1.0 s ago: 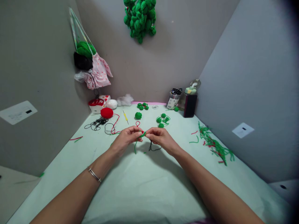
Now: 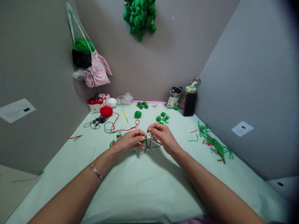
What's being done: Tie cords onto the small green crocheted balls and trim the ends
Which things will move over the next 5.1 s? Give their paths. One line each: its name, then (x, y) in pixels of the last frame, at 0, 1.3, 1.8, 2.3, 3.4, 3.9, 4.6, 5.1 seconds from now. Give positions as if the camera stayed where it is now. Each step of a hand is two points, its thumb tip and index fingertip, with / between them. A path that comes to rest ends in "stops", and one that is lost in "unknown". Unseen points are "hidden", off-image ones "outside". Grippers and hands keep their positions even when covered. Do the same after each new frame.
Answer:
small green and red crocheted piece: (145, 139) (145, 147) (145, 147) (144, 151) (144, 142) (144, 142) (140, 133) (139, 132)
black yarn strand on a needle: (150, 144) (164, 132) (156, 140) (166, 136) (149, 136) (148, 136) (149, 139) (143, 138)
left hand: (147, 138)/(146, 139) (149, 145)/(145, 144) (150, 147)/(144, 145) (150, 151)/(145, 148) (145, 140)/(143, 140) (145, 140)/(143, 140) (143, 135)/(140, 133) (142, 134)/(138, 133)
right hand: (149, 129)/(148, 132) (180, 114)/(184, 117) (162, 119)/(168, 121) (186, 111)/(186, 115) (149, 135)/(150, 140) (151, 134)/(151, 139) (153, 129)/(148, 125) (145, 137)/(144, 140)

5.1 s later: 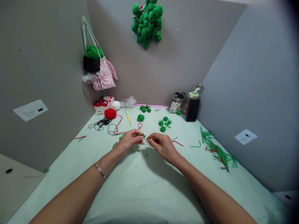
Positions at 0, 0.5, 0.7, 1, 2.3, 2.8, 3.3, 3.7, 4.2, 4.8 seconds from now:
small green and red crocheted piece: (143, 136) (143, 137) (143, 137) (142, 136) (148, 140) (151, 143) (150, 141) (145, 136) (146, 134) (146, 133)
black yarn strand on a needle: (147, 141) (147, 142) (147, 142) (147, 142) (153, 147) (165, 137) (169, 136) (152, 143) (152, 144) (149, 147)
left hand: (146, 137)/(142, 136) (146, 139)/(142, 137) (145, 139)/(141, 137) (145, 139)/(142, 137) (146, 142)/(150, 142) (152, 144)/(150, 142) (151, 143)/(149, 141) (146, 134)/(144, 133) (146, 131)/(146, 135) (145, 130)/(145, 136)
right hand: (149, 140)/(148, 143) (151, 142)/(149, 145) (150, 142)/(149, 145) (149, 142)/(149, 145) (152, 136)/(151, 139) (174, 120)/(180, 126) (182, 120)/(179, 125) (156, 132)/(154, 130) (153, 132)/(153, 133) (154, 135)/(153, 139)

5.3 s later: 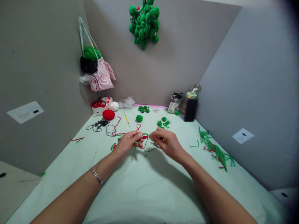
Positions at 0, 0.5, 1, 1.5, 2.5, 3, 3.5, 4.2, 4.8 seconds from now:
small green and red crocheted piece: (145, 136) (146, 137) (148, 139) (145, 135) (144, 137) (140, 134) (138, 134) (144, 137) (145, 138)
black yarn strand on a needle: (147, 149) (149, 149) (150, 149) (148, 148) (146, 149) (147, 143) (148, 151) (149, 159) (149, 159)
left hand: (144, 133)/(143, 138) (146, 135)/(145, 138) (147, 139)/(147, 141) (146, 136)/(144, 135) (145, 140)/(144, 139) (141, 135)/(139, 136) (140, 133)/(137, 133) (145, 136)/(141, 135) (146, 140)/(144, 139)
right hand: (151, 137)/(150, 140) (150, 137)/(153, 140) (150, 138)/(152, 141) (152, 136)/(151, 137) (151, 143)/(142, 141) (155, 145)/(157, 150) unknown

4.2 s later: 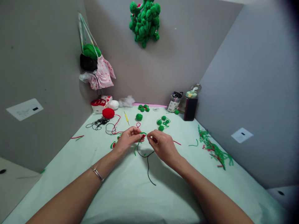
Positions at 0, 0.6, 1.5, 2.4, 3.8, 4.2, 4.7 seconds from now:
small green and red crocheted piece: (143, 135) (144, 136) (148, 140) (149, 144) (145, 135) (143, 133) (143, 132)
black yarn strand on a needle: (148, 157) (148, 157) (147, 157) (163, 134) (151, 146) (149, 143) (149, 141)
left hand: (144, 134)/(141, 133) (146, 138)/(144, 137) (147, 135)/(148, 136) (149, 142)/(148, 142) (145, 134)/(145, 136) (144, 133)/(142, 134) (144, 133)/(142, 134)
right hand: (149, 137)/(147, 139) (149, 136)/(147, 138) (153, 128)/(153, 131) (175, 118)/(179, 121) (149, 136)/(148, 141) (155, 131)/(150, 126) (153, 134)/(151, 138)

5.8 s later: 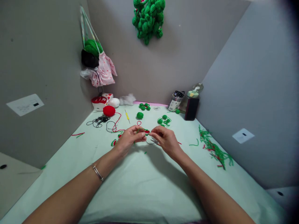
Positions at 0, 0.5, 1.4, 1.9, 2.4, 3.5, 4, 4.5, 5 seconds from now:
black yarn strand on a needle: (151, 142) (150, 143) (177, 125) (170, 131) (150, 144) (147, 142) (149, 145) (148, 144) (149, 141)
left hand: (147, 133)/(145, 131) (148, 136)/(145, 136) (145, 139)/(143, 137) (147, 136)/(145, 135) (147, 135)/(146, 132) (145, 135)/(141, 132) (145, 136)/(146, 136) (143, 137)/(145, 138) (148, 134)/(147, 133)
right hand: (149, 133)/(152, 136) (149, 136)/(148, 138) (231, 104)/(232, 109) (175, 118)/(175, 118) (147, 137)/(146, 138) (149, 137)/(148, 140) (152, 129)/(148, 130) (148, 136)/(148, 137) (149, 135)/(150, 135)

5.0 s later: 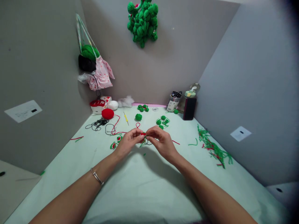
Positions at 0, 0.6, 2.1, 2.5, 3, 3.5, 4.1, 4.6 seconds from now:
small green and red crocheted piece: (143, 134) (142, 136) (141, 134) (142, 134) (144, 136) (146, 141) (143, 139) (142, 139)
black yarn strand on a needle: (147, 142) (145, 145) (147, 143) (147, 144) (150, 143) (149, 147) (145, 150) (144, 152)
left hand: (145, 135)/(144, 135) (146, 136)/(144, 138) (143, 134)/(141, 135) (143, 135)/(141, 135) (143, 136)/(144, 136) (145, 140)/(147, 140) (146, 136)/(144, 139) (147, 139)/(145, 140)
right hand: (146, 136)/(147, 136) (149, 137)/(145, 141) (152, 133)/(149, 137) (152, 134)/(151, 139) (154, 134)/(151, 138) (152, 137)/(150, 141) (147, 141)/(144, 142) (147, 144)/(143, 145)

